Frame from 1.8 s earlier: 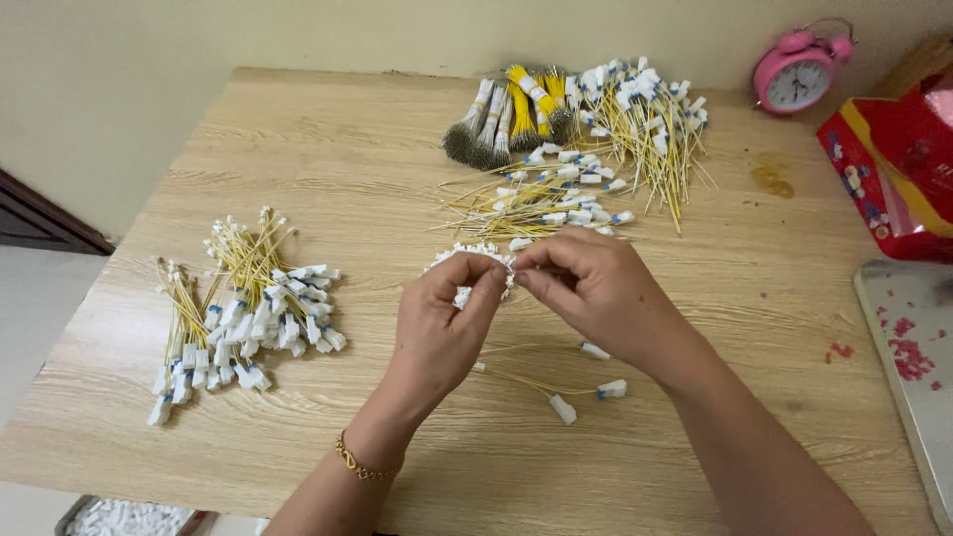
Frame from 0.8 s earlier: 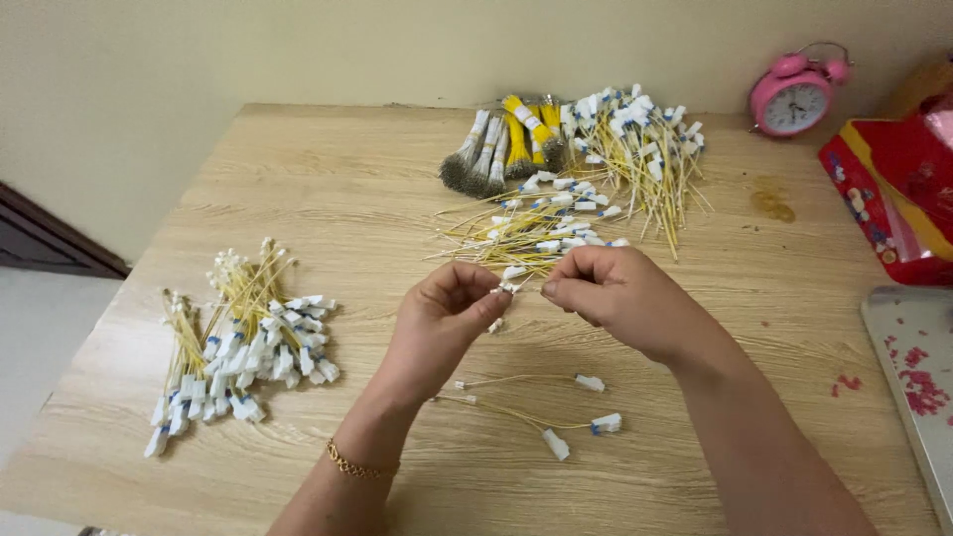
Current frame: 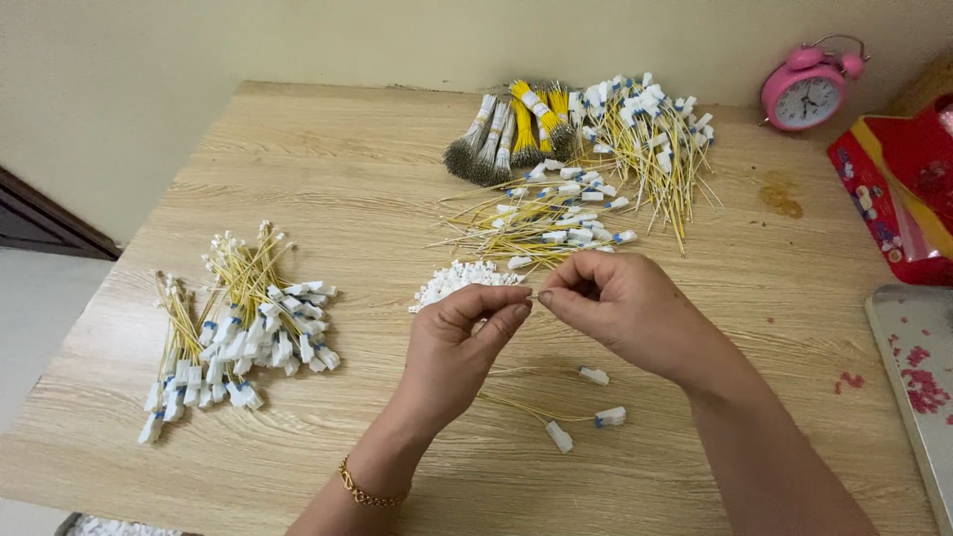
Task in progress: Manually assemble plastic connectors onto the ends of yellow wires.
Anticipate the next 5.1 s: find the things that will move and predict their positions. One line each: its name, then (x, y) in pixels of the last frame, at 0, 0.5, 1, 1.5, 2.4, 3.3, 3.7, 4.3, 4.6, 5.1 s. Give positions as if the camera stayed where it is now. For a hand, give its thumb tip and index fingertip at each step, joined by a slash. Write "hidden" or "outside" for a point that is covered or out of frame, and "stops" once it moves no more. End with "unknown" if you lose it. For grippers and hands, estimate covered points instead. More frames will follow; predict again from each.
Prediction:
yellow wire with white and blue plug: (536, 298) (532, 301) (569, 307) (550, 355) (543, 369) stops
yellow wire with white and blue plug: hidden hidden hidden hidden (575, 247) (555, 237) (538, 270) (530, 275) stops
tiny white plastic connector: (527, 296) (520, 300) (530, 306) hidden hidden (477, 375) stops
left hand: (522, 312)/(528, 295) (511, 304)/(516, 290) (523, 312)/(528, 297) (494, 347)/(497, 335) (587, 287)/(573, 242) (486, 266)/(488, 261) (509, 289)/(512, 283) (513, 285)/(512, 277) (508, 279)/(511, 280) (515, 282)/(513, 270)
right hand: (548, 302)/(553, 310) (541, 306)/(547, 317) (538, 315)/(548, 324) (613, 251)/(610, 265) (620, 214)/(596, 223) (655, 190)/(631, 201) (532, 277)/(519, 270) (545, 278)/(539, 281) (536, 293)/(534, 288) (549, 287)/(542, 290)

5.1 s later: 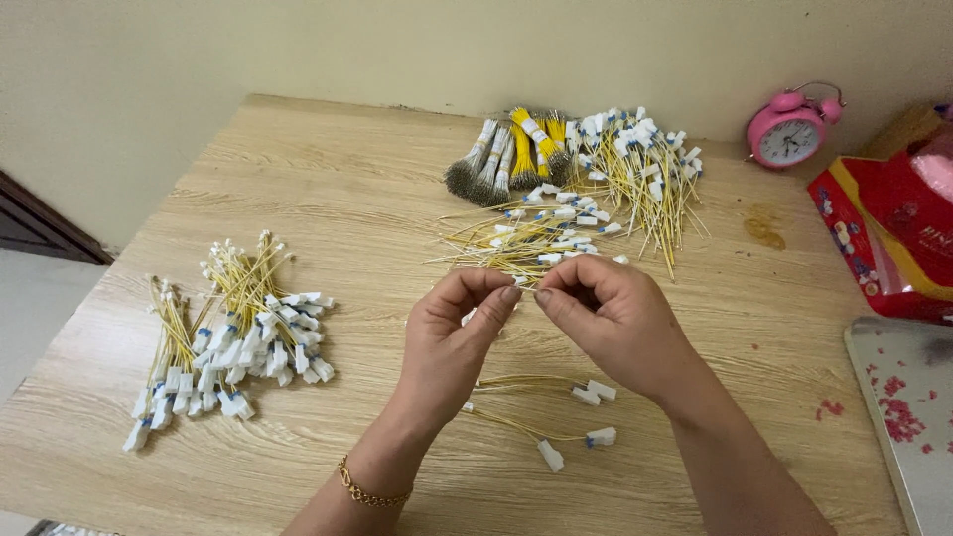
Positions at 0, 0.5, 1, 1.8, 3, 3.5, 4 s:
yellow wire with white and blue plug: (533, 292) (537, 298) (551, 320) (567, 339) (562, 353) (557, 351) (554, 330)
tiny white plastic connector: hidden hidden hidden hidden (494, 312) (504, 323) (511, 326)
left hand: (516, 292)/(513, 282) (514, 304)/(515, 295) (514, 308)/(517, 293) (472, 322)/(472, 315) (502, 322)/(495, 301) (513, 332)/(506, 307) (514, 337)/(508, 317)
right hand: (548, 299)/(541, 302) (546, 309)/(544, 309) (544, 309)/(541, 311) (541, 305)/(540, 306) (529, 327)/(533, 335) (528, 333)/(530, 340) (524, 337)/(534, 345)

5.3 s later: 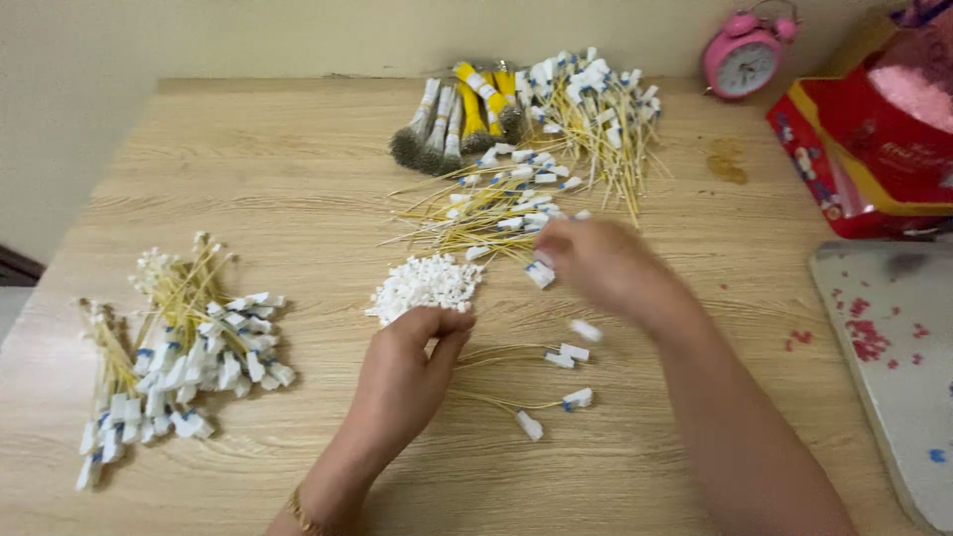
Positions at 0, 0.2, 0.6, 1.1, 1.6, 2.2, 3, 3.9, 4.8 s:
yellow wire with white and blue plug: (524, 316) (514, 337) (472, 374) stops
yellow wire with white and blue plug: hidden hidden (518, 222) (522, 258) (465, 300) (432, 295) (499, 292) (454, 311) (458, 311)
tiny white plastic connector: (471, 311) (464, 334) (451, 378) stops
left hand: (468, 337)/(474, 327) (450, 371)/(460, 364) (472, 309)/(454, 266) (503, 267)/(514, 265) (463, 303)/(471, 301) (425, 289)/(435, 280) (436, 320)/(436, 301) (437, 310)/(436, 289) (428, 311)/(433, 292)
right hand: (544, 274)/(525, 274) (608, 201)/(596, 203) (584, 212)/(581, 207) (592, 237)/(581, 226) (484, 297)/(471, 292) (461, 294)/(451, 288) (471, 290)/(465, 291) (468, 309)/(472, 320) (470, 315)/(476, 324)

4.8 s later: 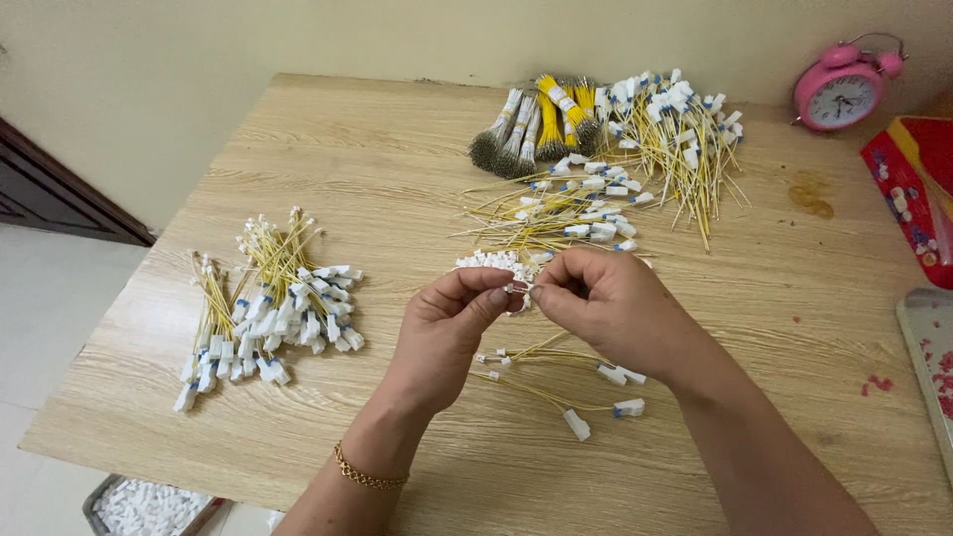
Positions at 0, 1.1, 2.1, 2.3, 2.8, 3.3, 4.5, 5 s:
yellow wire with white and blue plug: (542, 287) (571, 299) (587, 326) (592, 340) (604, 333) (604, 333) (604, 333) hidden
yellow wire with white and blue plug: hidden hidden (579, 301) (588, 293) (605, 261) (638, 258) (614, 299) (551, 304)
tiny white plastic connector: (511, 287) (518, 298) (533, 310) hidden hidden hidden hidden hidden
left hand: (500, 292)/(507, 275) (510, 300)/(513, 286) (531, 320)/(534, 312) (520, 360)/(530, 349) (535, 330)/(535, 293) (629, 293)/(637, 270) (537, 323)/(543, 325) (541, 319)/(548, 308)
right hand: (542, 299)/(546, 309) (544, 304)/(551, 319) (611, 303)/(615, 305) (634, 325)/(639, 318) (674, 287)/(675, 274) (707, 265)/(713, 269) (709, 317)/(712, 289) (564, 314)/(558, 313)

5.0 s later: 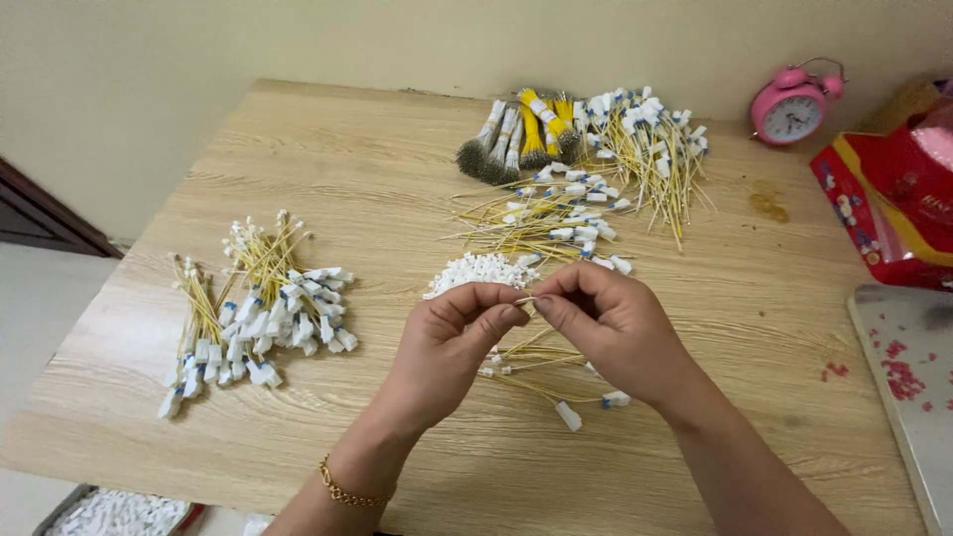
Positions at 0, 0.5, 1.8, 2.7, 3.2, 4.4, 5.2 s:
yellow wire with white and blue plug: (530, 299) (530, 302) (553, 302) (562, 310) (550, 314) (552, 337) (557, 362)
tiny white plastic connector: hidden hidden hidden (453, 331) (478, 313) (511, 318) hidden
left hand: (521, 314)/(527, 303) (514, 302)/(521, 295) (500, 306)/(510, 300) (453, 349)/(447, 335) (476, 321)/(476, 309) (504, 328)/(507, 314) (492, 366)/(499, 348)
right hand: (542, 308)/(537, 308) (543, 309)/(536, 312) (528, 312)/(531, 309) (524, 314)/(526, 321) (527, 318)/(523, 326) (542, 310)/(543, 325) (614, 350)/(628, 345)

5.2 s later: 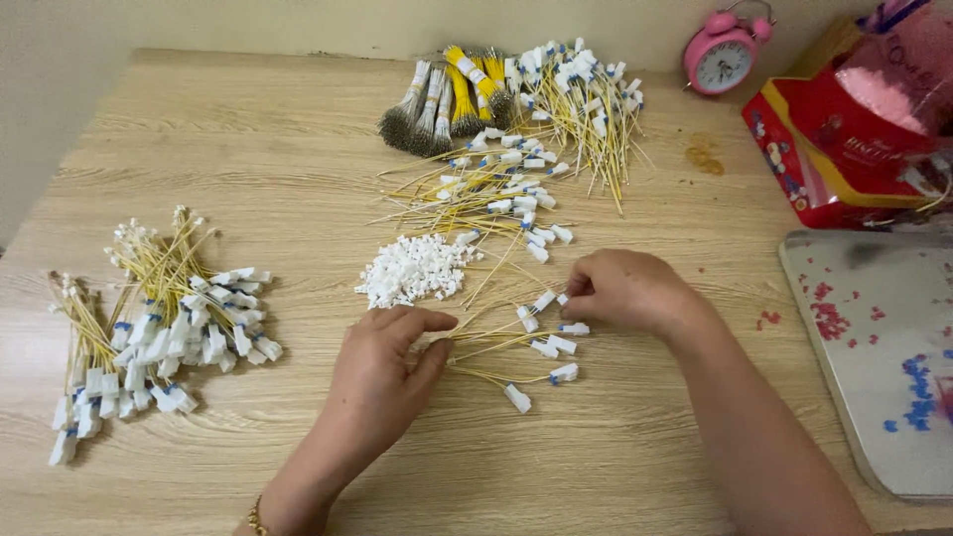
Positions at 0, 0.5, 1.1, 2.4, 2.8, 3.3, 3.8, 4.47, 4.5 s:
yellow wire with white and blue plug: (527, 275) (564, 247) (565, 275) (638, 245) (551, 322) (512, 313) (525, 283) (457, 287) (457, 287)
left hand: (445, 349)/(452, 329) (465, 323)/(473, 302) (478, 319)/(468, 318) (486, 307)/(486, 281) (545, 330)/(538, 281) (498, 333)/(507, 320) (437, 313)/(448, 315) (454, 303)/(458, 293) (454, 302)/(459, 293)
right hand: (567, 317)/(581, 311) (609, 269)/(611, 243) (524, 318)/(537, 318) (637, 261)/(644, 232) (561, 311)/(547, 265) (541, 330)/(530, 300) (596, 291)/(591, 265) (466, 296)/(463, 294) (466, 294)/(462, 294)

